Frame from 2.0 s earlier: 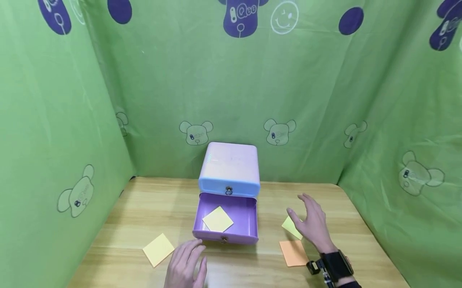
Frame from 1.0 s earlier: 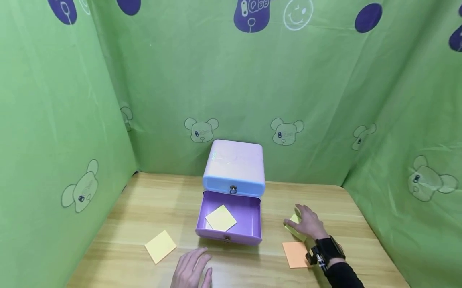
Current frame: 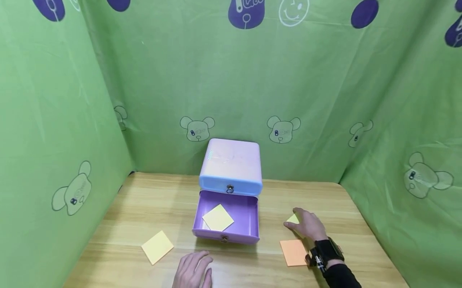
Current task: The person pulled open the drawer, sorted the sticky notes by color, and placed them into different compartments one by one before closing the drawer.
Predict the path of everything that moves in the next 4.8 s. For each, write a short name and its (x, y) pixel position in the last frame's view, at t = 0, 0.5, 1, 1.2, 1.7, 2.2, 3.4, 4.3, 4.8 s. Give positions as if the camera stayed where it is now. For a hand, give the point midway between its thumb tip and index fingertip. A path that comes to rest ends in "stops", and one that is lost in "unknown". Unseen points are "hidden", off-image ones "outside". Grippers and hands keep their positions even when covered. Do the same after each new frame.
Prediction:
yellow sticky note pad: (295, 222) (295, 220) (295, 219) (293, 220) (293, 221) (296, 220) (300, 221) (303, 205) (299, 198)
left hand: (222, 262) (220, 263) (219, 263) (219, 263) (220, 264) (219, 266) (220, 271) stops
right hand: (299, 215) (299, 214) (299, 211) (298, 214) (298, 218) (308, 222) (316, 217) (318, 203) (316, 196)

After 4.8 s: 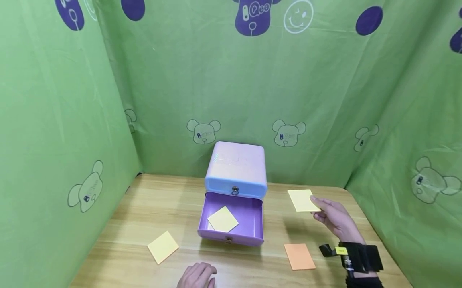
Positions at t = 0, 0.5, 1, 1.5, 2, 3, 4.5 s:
yellow sticky note pad: (303, 201) (298, 199) (285, 202) (270, 208) (258, 210) (242, 217) (235, 219)
right hand: (321, 199) (317, 197) (304, 199) (289, 203) (277, 205) (261, 213) (255, 212)

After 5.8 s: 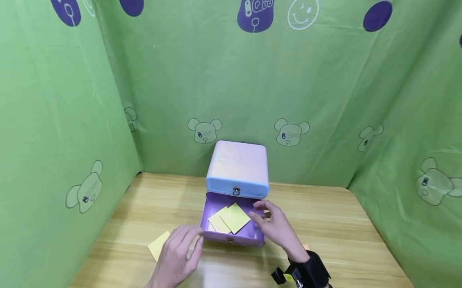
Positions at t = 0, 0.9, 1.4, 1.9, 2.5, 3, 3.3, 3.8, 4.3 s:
yellow sticky note pad: (235, 218) (235, 218) (235, 218) (235, 218) (235, 218) (235, 218) (235, 218) (236, 216) (237, 207)
purple plastic drawer: (232, 223) (232, 223) (232, 223) (232, 223) (234, 223) (234, 224) (233, 224) (232, 223) (236, 215)
left hand: (214, 233) (221, 167) (229, 152) (238, 152) (240, 154) stops
right hand: (263, 209) (251, 235) (245, 248) (245, 252) (245, 250) (244, 251) (244, 251) (242, 247) (247, 232)

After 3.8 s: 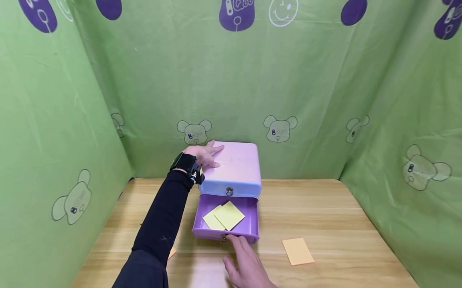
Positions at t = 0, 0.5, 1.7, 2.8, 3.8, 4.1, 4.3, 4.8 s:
yellow sticky note pad: (230, 215) (231, 205) hidden hidden hidden hidden hidden hidden
purple plastic drawer: (226, 222) (229, 214) (229, 203) stops
right hand: (237, 245) (241, 230) (240, 209) (238, 220) stops

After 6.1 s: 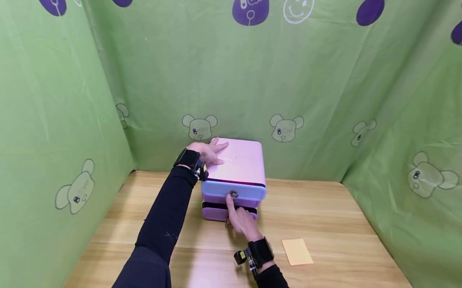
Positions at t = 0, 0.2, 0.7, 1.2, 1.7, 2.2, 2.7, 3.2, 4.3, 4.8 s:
purple plastic drawer: (230, 214) (229, 214) (229, 216) (229, 220) (229, 226) (228, 229) stops
left hand: (237, 152) (237, 152) (237, 152) (237, 152) (237, 152) (236, 152) (236, 153) (238, 157) (225, 235) (196, 231)
right hand: (240, 211) (239, 207) (239, 215) (238, 222) (237, 232) (236, 239) (235, 247) (245, 227) (260, 251) (272, 254)

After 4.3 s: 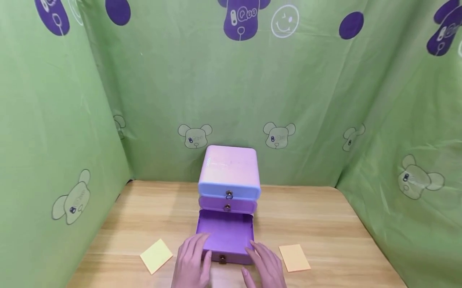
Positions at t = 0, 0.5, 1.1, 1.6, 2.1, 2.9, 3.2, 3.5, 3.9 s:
orange sticky note pad: (156, 256) (156, 256) (162, 251) (168, 252) (172, 254) (172, 256) (175, 253) (183, 245) (193, 235)
left hand: (221, 241) (193, 238) (183, 247) (180, 249) (180, 248) (179, 245) (182, 241) (188, 233) (195, 225)
right hand: (255, 256) (268, 259) (275, 265) (277, 266) stops

